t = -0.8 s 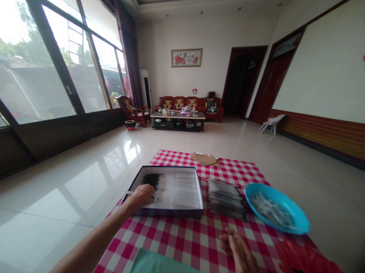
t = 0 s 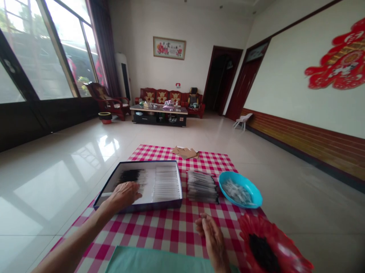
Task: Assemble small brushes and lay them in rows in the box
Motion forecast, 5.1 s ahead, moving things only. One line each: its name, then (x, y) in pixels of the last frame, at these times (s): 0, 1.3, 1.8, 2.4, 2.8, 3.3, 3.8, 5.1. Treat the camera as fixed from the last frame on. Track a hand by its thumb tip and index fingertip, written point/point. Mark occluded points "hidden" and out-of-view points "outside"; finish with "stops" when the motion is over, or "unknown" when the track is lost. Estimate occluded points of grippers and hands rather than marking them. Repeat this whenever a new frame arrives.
translucent brush barrel: (113, 194) (186, 226) (188, 225) (195, 232) (193, 229) (191, 234) (191, 230) (165, 171)
left hand: (140, 192)/(137, 194) (177, 234)/(175, 231) (192, 231)/(195, 227) (198, 227)/(195, 242) (198, 227)/(198, 237) (196, 230)/(193, 245) (195, 230)/(197, 231) (169, 173)/(171, 174)
right hand: (205, 220)/(201, 216) (202, 220)/(200, 218) (201, 220)/(199, 218) (203, 223)/(199, 222) (202, 220)/(196, 220) (201, 224)/(197, 225) (201, 224)/(196, 218) (201, 220)/(198, 216)

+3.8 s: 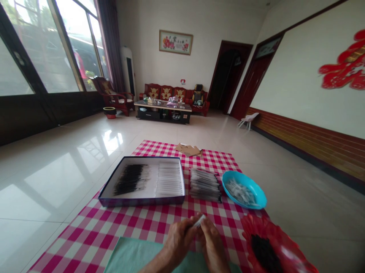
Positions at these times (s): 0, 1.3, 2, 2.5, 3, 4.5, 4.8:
translucent brush barrel: (193, 227) (168, 167) hidden hidden hidden hidden hidden
translucent brush barrel: hidden hidden (180, 178) hidden hidden (194, 219) (201, 216)
left hand: (197, 227)/(199, 228) (172, 170)/(174, 170) (183, 183)/(188, 179) (189, 217)/(194, 218) (190, 218)/(193, 221) (194, 221)/(198, 218) (189, 215)/(193, 214)
right hand: (203, 221)/(198, 215) (203, 217)/(200, 213) (203, 218)/(198, 216) (231, 184)/(231, 185) (217, 199)/(211, 197) (200, 224)/(198, 218) (216, 219)/(214, 215)

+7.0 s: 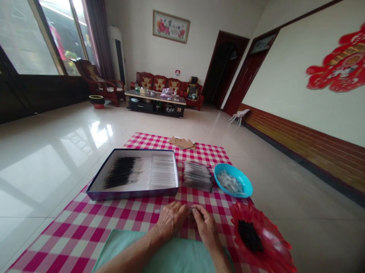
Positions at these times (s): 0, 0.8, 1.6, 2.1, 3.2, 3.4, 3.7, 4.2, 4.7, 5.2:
translucent brush barrel: (177, 211) (173, 211) (172, 211) (172, 211) (170, 210) (169, 210) (164, 211) (162, 213) (108, 170) (105, 170)
left hand: (188, 211)/(185, 214) (186, 211)/(185, 214) (187, 211)/(184, 215) (187, 210)/(188, 212) (187, 212)/(188, 213) (187, 212)/(188, 214) (183, 208)/(187, 205) (184, 220)/(184, 220) (129, 169)/(127, 174) (122, 170)/(123, 175)
right hand: (194, 209)/(191, 208) (193, 212)/(194, 202) (216, 209)/(213, 203) (233, 215)/(230, 211) (217, 208)/(218, 201) (202, 214)/(197, 206) (212, 211)/(207, 206) (193, 218)/(189, 215) (192, 216)/(193, 204) (191, 216)/(191, 205)

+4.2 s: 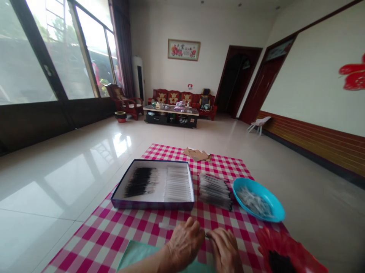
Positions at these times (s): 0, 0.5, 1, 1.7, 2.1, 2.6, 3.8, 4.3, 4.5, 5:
translucent brush barrel: (178, 229) (129, 180) (126, 180) (205, 225) (206, 231) (207, 231) (211, 240) stops
left hand: (201, 240)/(201, 240) (146, 179)/(144, 184) (140, 180)/(141, 185) (195, 205)/(193, 205) (198, 229)/(198, 236) (209, 236)/(212, 234) (218, 236)/(212, 251) (214, 238)/(217, 233) (216, 240)/(217, 246) (214, 241)/(213, 252)
right hand: (211, 240)/(206, 235) (210, 236)/(211, 223) (208, 236)/(208, 224) (222, 233)/(212, 232) (219, 232)/(216, 230) (221, 230)/(217, 226) (223, 233)/(217, 229) (222, 231)/(217, 226) (222, 232)/(218, 228) (220, 231)/(213, 226)

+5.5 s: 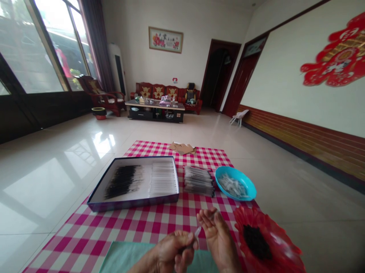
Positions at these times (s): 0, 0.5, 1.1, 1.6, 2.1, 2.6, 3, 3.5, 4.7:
translucent brush barrel: (190, 242) (181, 225) (181, 228) (185, 225) (162, 168) hidden hidden hidden hidden
small translucent cap: (213, 217) (206, 211) hidden hidden hidden hidden hidden hidden hidden
left hand: (193, 232)/(196, 245) (184, 218)/(187, 216) (185, 218)/(189, 217) (186, 219)/(190, 227) (165, 169)/(168, 171) (166, 168)/(168, 170) (193, 183)/(195, 185) (201, 204)/(205, 193) (191, 210)/(197, 208)
right hand: (216, 213)/(211, 211) (202, 214)/(201, 209) (229, 182)/(229, 181) (192, 218)/(190, 213) (193, 218)/(190, 215) (194, 219)/(190, 216) (197, 218)/(192, 214) (204, 214)/(200, 209) (213, 211)/(211, 205)

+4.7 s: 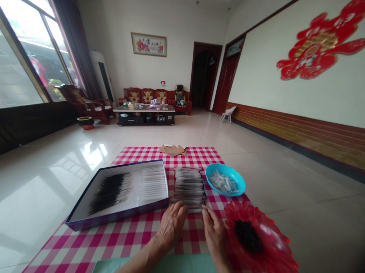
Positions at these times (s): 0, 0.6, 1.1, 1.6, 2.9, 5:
translucent brush barrel: (191, 210) (183, 221) (180, 219) (171, 225) (163, 228) (88, 210)
thin black brush insert: hidden hidden hidden hidden (206, 219) (199, 212)
left hand: (182, 213)/(189, 211) (185, 223)/(187, 226) (183, 220)/(183, 226) (184, 222)/(185, 226) (184, 225)/(189, 220) (124, 200)/(131, 199)
right hand: (204, 211)/(203, 206) (192, 216)/(191, 220) (195, 216)/(192, 213) (238, 213)/(236, 210) (223, 210)/(221, 210) (198, 216)/(198, 211)

